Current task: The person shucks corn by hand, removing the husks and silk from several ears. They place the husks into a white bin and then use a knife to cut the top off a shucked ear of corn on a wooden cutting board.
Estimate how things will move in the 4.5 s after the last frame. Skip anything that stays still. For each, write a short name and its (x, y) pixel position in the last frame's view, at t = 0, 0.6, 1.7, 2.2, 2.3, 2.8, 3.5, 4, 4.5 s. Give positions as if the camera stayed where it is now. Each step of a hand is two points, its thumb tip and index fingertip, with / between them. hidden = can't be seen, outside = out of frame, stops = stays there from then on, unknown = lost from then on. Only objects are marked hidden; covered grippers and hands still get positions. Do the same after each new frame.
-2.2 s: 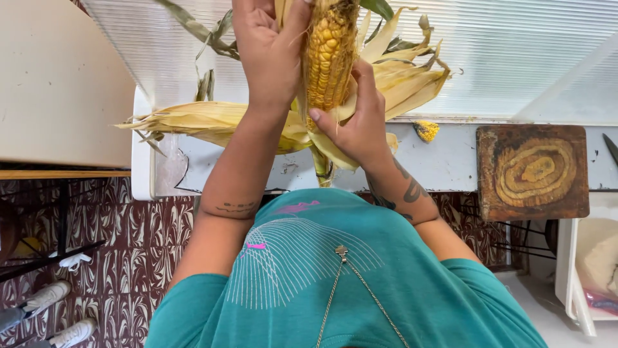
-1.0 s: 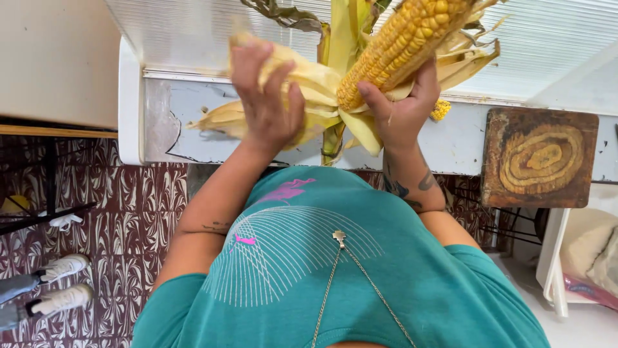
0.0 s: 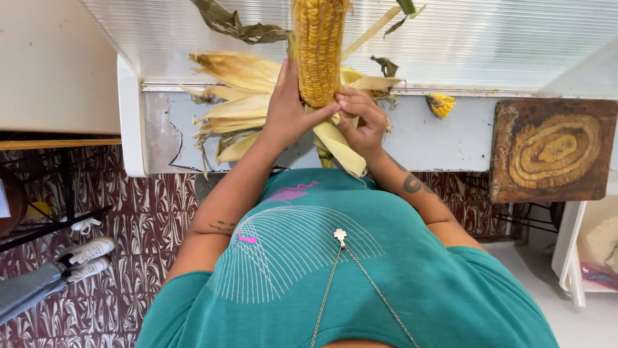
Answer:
yellow ear of corn: (320, 43) (305, 44) (451, 82) (461, 53) (462, 46) (405, 41) (369, 63) (363, 70) (422, 59)
bunch of corn husks: (304, 108) (316, 100) (343, 76) (344, 103) (342, 104) (310, 96) (301, 97) (307, 92) (274, 87)
left hand: (337, 105)/(308, 56) (333, 105)/(303, 59) (365, 106)/(351, 66) (369, 115)/(360, 86) (370, 114)/(367, 85) (350, 114)/(356, 70) (351, 111)/(351, 116) (365, 122)/(363, 123) (309, 90)/(306, 98)
right hand: (337, 118)/(340, 107) (412, 83)/(415, 65) (388, 122)/(430, 52) (383, 79)/(412, 47) (381, 74)/(410, 40) (362, 59)/(372, 44) (367, 101)/(342, 81) (374, 118)/(357, 111) (411, 90)/(396, 70)

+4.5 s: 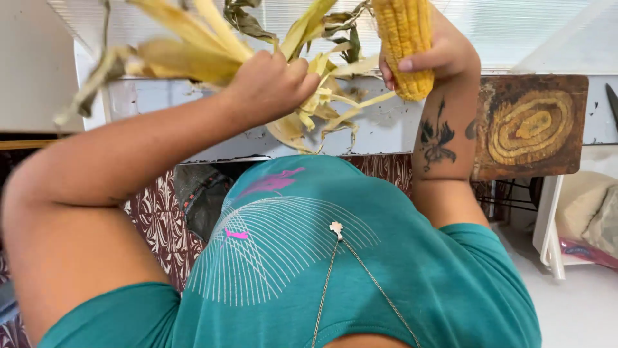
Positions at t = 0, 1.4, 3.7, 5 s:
yellow ear of corn: (406, 39) (465, 107) (461, 65) (399, 101)
bunch of corn husks: (256, 75) (294, 103) (414, 115) (414, 115)
single pale husk strip: (365, 104) (386, 127) hidden outside
left hand: (292, 77)/(290, 85) (261, 137)/(272, 114) unknown
right hand: (395, 71)/(379, 52) (427, 118)/(457, 100) (431, 107)/(452, 58) (469, 67)/(470, 76)

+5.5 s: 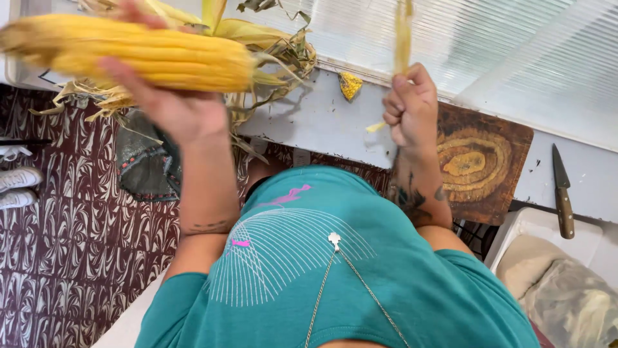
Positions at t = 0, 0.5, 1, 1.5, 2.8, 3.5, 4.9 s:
yellow ear of corn: (140, 54) (216, 49) (247, 57) (267, 74) (330, 69) (351, 72) (358, 95)
single pale husk strip: (401, 58) (337, 110) stops
left hand: (128, 69)/(144, 20) (219, 58)/(223, 26) (233, 50)/(244, 31) (282, 71)/(274, 44) (305, 57)/(308, 59) (300, 59)/(297, 52) (314, 57)/(304, 69)
right hand: (392, 76)/(398, 89) (355, 92)/(363, 62) (332, 105)/(328, 104) (349, 85)/(344, 83) (316, 137)/(322, 104) (333, 133)/(334, 108) (378, 158)/(340, 132)

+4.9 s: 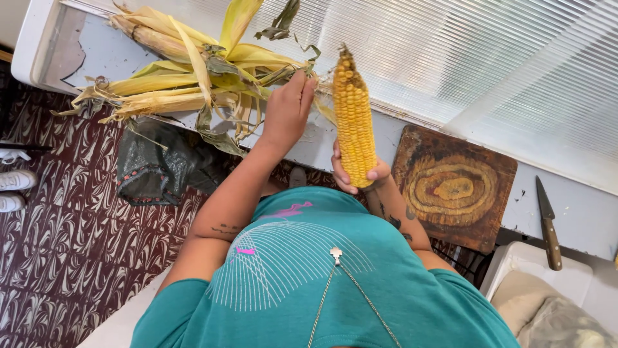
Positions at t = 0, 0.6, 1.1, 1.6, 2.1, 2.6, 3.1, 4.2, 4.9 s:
yellow ear of corn: (353, 121) (354, 121) (380, 102) (377, 106) (377, 109) (363, 107) (367, 95) (308, 104) (281, 93)
left hand: (316, 85)/(306, 95) (348, 95)/(326, 101) (318, 117)/(313, 117) (327, 103)/(321, 101) (324, 79)/(326, 63) (369, 112)/(342, 121) (346, 118)/(330, 120) (312, 112)/(316, 100) (263, 81)/(297, 88)
right hand: (370, 180)/(335, 154) (377, 174)/(340, 157) (403, 152)/(366, 137) (401, 156)/(365, 142) (400, 159)/(368, 150) (357, 161)/(341, 136) (335, 161)/(341, 127) (327, 127)/(348, 85) (341, 133)/(354, 100)

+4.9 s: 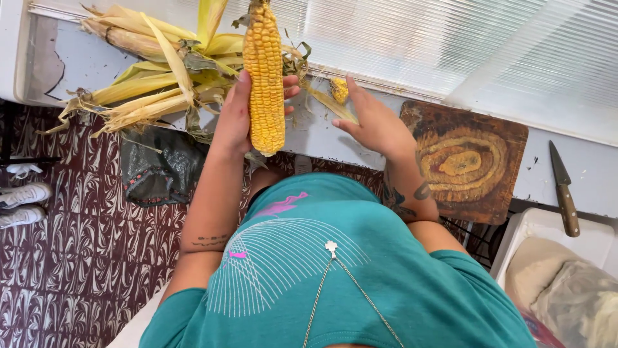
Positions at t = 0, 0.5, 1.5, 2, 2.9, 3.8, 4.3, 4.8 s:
yellow ear of corn: (265, 79) (304, 69) (290, 60) (317, 62) (301, 59) (329, 56) (319, 51) (287, 83)
left hand: (243, 69)/(282, 71) (302, 81)/(311, 73) (265, 52)/(304, 59) (325, 83)/(304, 60) (311, 111)/(311, 107) (320, 92)/(301, 98) (265, 81)/(256, 53) (296, 89)/(309, 69)
right hand: (335, 115)/(346, 77) (306, 80)/(326, 25) (340, 96)/(312, 86) (357, 100)/(318, 66) (356, 100)/(312, 82) (373, 107)/(322, 79) (352, 105)/(323, 84) (326, 90)/(328, 109)

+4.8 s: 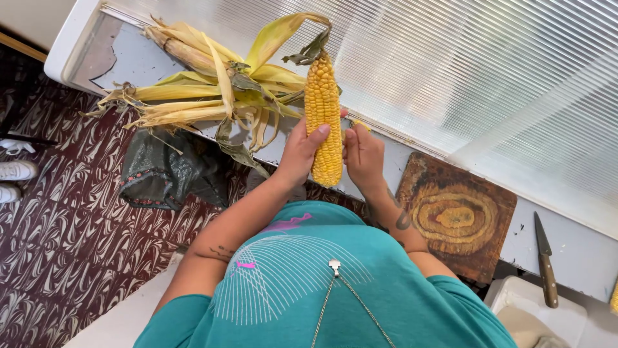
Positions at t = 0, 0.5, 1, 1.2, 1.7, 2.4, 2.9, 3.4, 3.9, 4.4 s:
yellow ear of corn: (323, 118) (311, 111) (327, 111) (328, 109) (346, 105) (354, 110) (356, 104) (333, 102) (353, 93) (352, 94)
left hand: (331, 124)/(342, 111) (326, 117)/(317, 101) (340, 121)/(312, 118) (329, 121)/(313, 134) (316, 123)/(312, 112) (346, 138)/(327, 137) (321, 118)/(320, 91) (332, 128)/(331, 112) (319, 114)/(311, 121) (325, 120)/(315, 129)
right hand: (351, 130)/(348, 147) (354, 136)/(360, 126) (313, 164)/(329, 136) (316, 161)/(335, 129) (329, 167)/(339, 133) (343, 184)/(352, 144) (375, 179)/(334, 142) (321, 166)/(335, 133) (328, 157)/(346, 128) (329, 158)/(346, 131)

